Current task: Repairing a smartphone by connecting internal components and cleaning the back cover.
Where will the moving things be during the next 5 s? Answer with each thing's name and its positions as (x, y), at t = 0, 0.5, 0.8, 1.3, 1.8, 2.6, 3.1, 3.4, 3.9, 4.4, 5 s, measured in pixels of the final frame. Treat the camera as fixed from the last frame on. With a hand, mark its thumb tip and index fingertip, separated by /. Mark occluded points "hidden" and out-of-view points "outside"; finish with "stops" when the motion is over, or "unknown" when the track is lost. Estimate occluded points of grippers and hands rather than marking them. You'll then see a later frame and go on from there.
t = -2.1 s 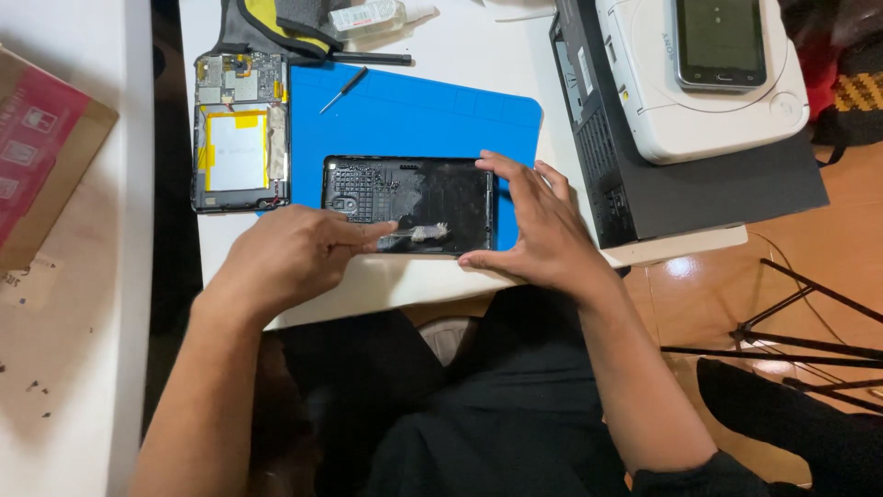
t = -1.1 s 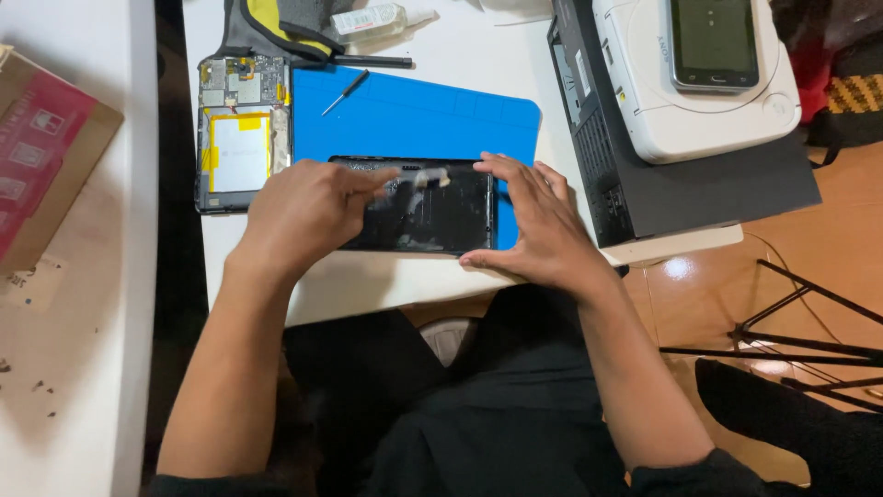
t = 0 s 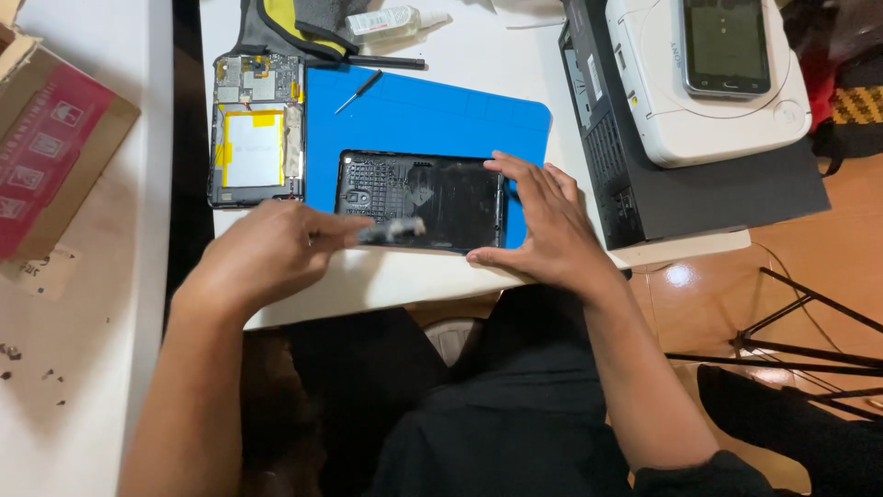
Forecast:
black tablet back cover: (421, 202) (420, 201) (422, 199) (428, 192) (428, 194) (431, 189) stops
clear and blue toothbrush: (367, 233) (364, 232) (420, 184) (385, 178) (368, 179) (383, 181) (383, 188) (383, 187) (385, 187) (373, 228) (358, 235)
left hand: (335, 245)/(367, 234) (338, 239)/(363, 233) (391, 195)/(418, 189) (361, 189)/(383, 171) (338, 193)/(360, 179) (361, 197)/(375, 180) (362, 200)/(380, 184) (361, 201)/(376, 183) (361, 199)/(378, 182) (351, 237)/(367, 231) (318, 277)/(353, 241)

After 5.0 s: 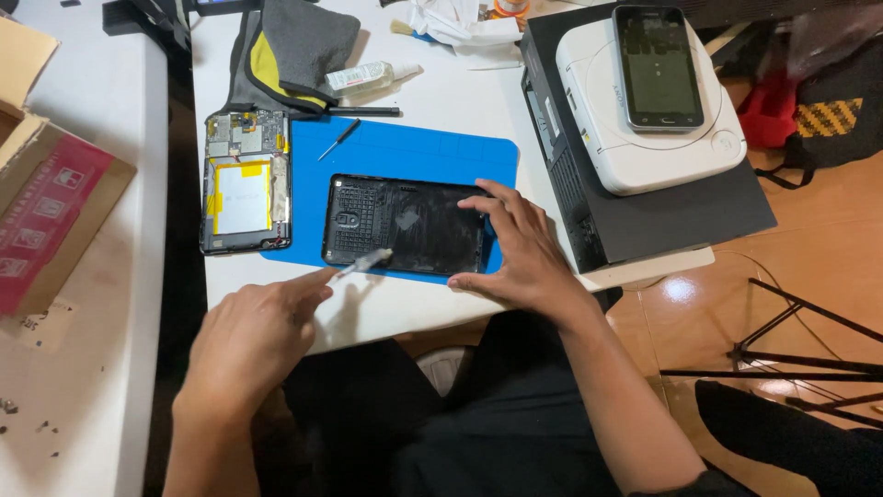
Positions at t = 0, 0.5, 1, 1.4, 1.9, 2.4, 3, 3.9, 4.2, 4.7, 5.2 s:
clear and blue toothbrush: (339, 275) (325, 273) (305, 273) (308, 273) (320, 252) (339, 256) (349, 251) (327, 274) (326, 263) (376, 219) (329, 223)
left hand: (302, 317)/(336, 281) (311, 310)/(321, 273) (298, 307)/(299, 270) (303, 306)/(305, 276) (311, 286)/(314, 251) (334, 288)/(336, 252) (344, 277)/(347, 248) (313, 340)/(310, 281) (316, 313)/(311, 264) (385, 269)/(365, 222) (331, 252)/(318, 227)

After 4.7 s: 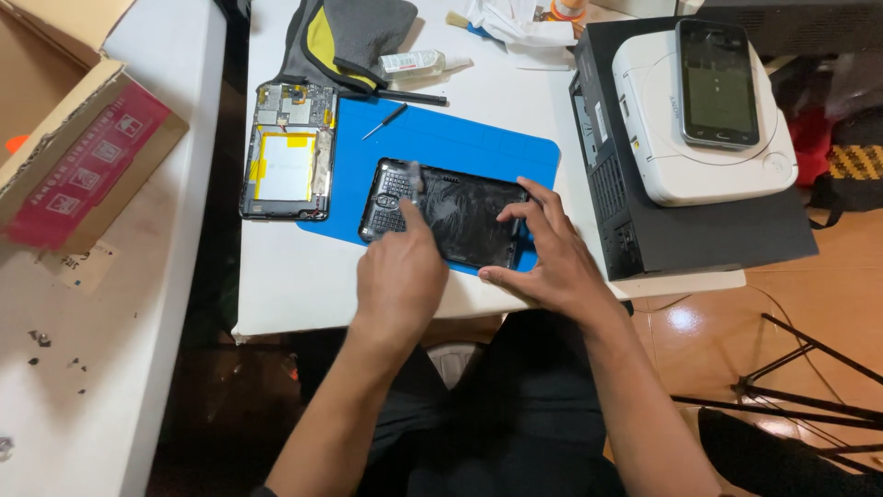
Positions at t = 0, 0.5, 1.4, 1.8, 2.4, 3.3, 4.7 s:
clear and blue toothbrush: (413, 203) (367, 200) (455, 258) (379, 233) (447, 260) (485, 221) (375, 210)
left hand: (417, 252)/(401, 205) (367, 229)/(355, 204) (436, 290)/(445, 256) (375, 255)/(378, 225) (434, 297)/(438, 261) (483, 249)/(473, 224) (366, 247)/(378, 203)
right hand: (482, 277)/(501, 221) (484, 279)/(511, 204) (480, 280)/(505, 195) (482, 280)/(505, 196) (479, 280)/(504, 195) (480, 279)/(522, 184) (478, 273)/(512, 187)

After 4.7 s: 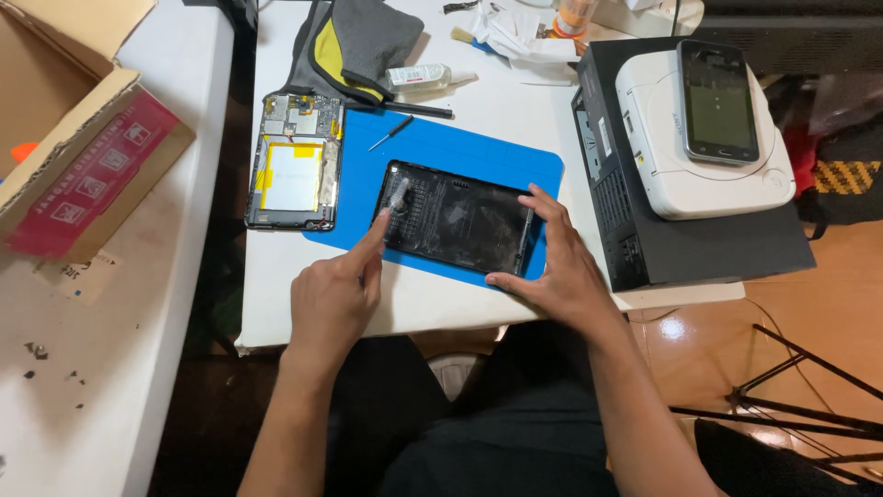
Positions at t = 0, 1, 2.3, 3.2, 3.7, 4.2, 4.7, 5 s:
black tablet back cover: (454, 221) (452, 223) (459, 230) (472, 216) (466, 216) (464, 224) stops
clear and blue toothbrush: (385, 221) (486, 281) (359, 222) (365, 228) (370, 241) (361, 236) (361, 225) (412, 225)
left hand: (375, 257)/(388, 213) (457, 308)/(481, 276) (345, 258)/(346, 232) (357, 261)/(348, 232) (358, 259)/(354, 239) (352, 263)/(344, 232) (348, 259)/(331, 217) (379, 264)/(391, 225)
right hand: (486, 284)/(520, 199) (495, 288)/(516, 234) (502, 278)/(510, 234) (523, 241)/(548, 193) (485, 271)/(489, 222) (484, 293)/(510, 212) (486, 298)/(494, 221) (479, 294)/(483, 222)

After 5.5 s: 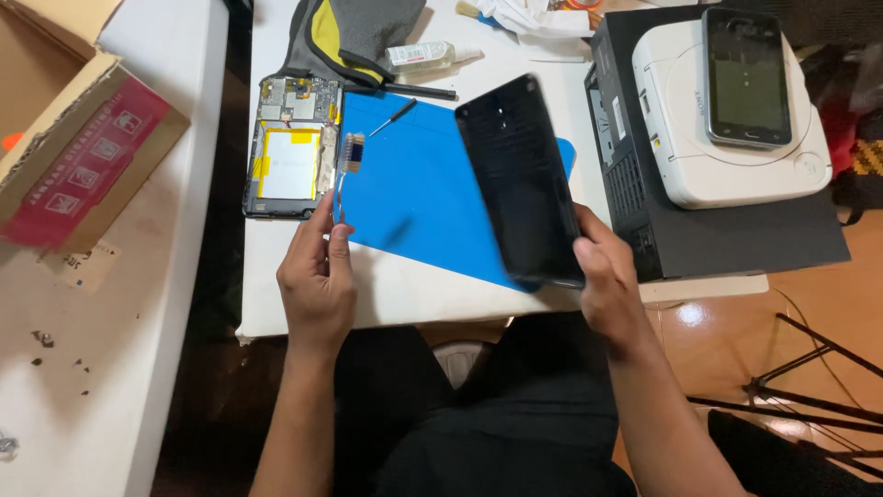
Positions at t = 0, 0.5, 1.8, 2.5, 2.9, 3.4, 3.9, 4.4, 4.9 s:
black tablet back cover: (521, 182) (486, 227) (480, 220) (483, 212) (485, 209) (487, 207) (484, 207) (477, 215) (494, 202)
clear and blue toothbrush: (339, 197) (355, 198) (421, 199) (403, 186) (392, 178) stops
small clear spray bottle: (429, 55) (429, 55) (429, 55) (438, 54) (445, 53) (408, 153) (408, 165) (360, 92) (444, 74)
left hand: (339, 227)/(332, 190) (355, 232)/(350, 193) (394, 255)/(419, 199) (438, 85)/(442, 54) (451, 37)/(464, 15) (398, 174)/(434, 118) (379, 179)/(432, 143) (381, 112)/(352, 69) (451, 89)/(432, 34)
right hand: (578, 239)/(540, 201) (524, 234)/(527, 208) (482, 285)/(485, 229) (485, 272)/(498, 220) (487, 274)/(500, 225) (486, 271)/(500, 225) (486, 269)/(500, 225) (486, 283)/(494, 216) (491, 266)/(514, 200)

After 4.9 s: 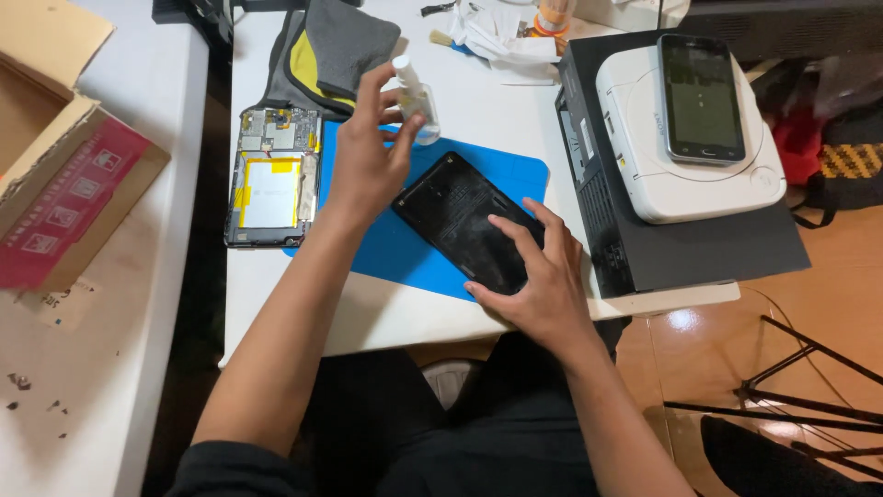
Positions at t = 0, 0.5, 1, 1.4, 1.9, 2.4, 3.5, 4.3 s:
black tablet back cover: (470, 225) (483, 219) (478, 224) (474, 229) (471, 224) (463, 244) (457, 248) (455, 250)
clear and blue toothbrush: (364, 211) (364, 211) (358, 212) (354, 213) (399, 173) (379, 187) (367, 187) (370, 189)
small clear spray bottle: (417, 105) (460, 81) (443, 67) stops
left hand: (424, 119)/(402, 69) (463, 99)/(457, 60) (393, 160)/(389, 104) (358, 233)/(367, 216) (405, 200)/(436, 167) (377, 223)/(401, 188) (327, 232)/(369, 197) (323, 229)/(367, 199)
right hand: (471, 287)/(489, 222) (469, 280)/(492, 220) (469, 292)/(492, 225) (485, 258)/(503, 225) (454, 310)/(472, 233) (477, 275)/(480, 222) (477, 218)/(471, 193) (475, 220)/(470, 194)

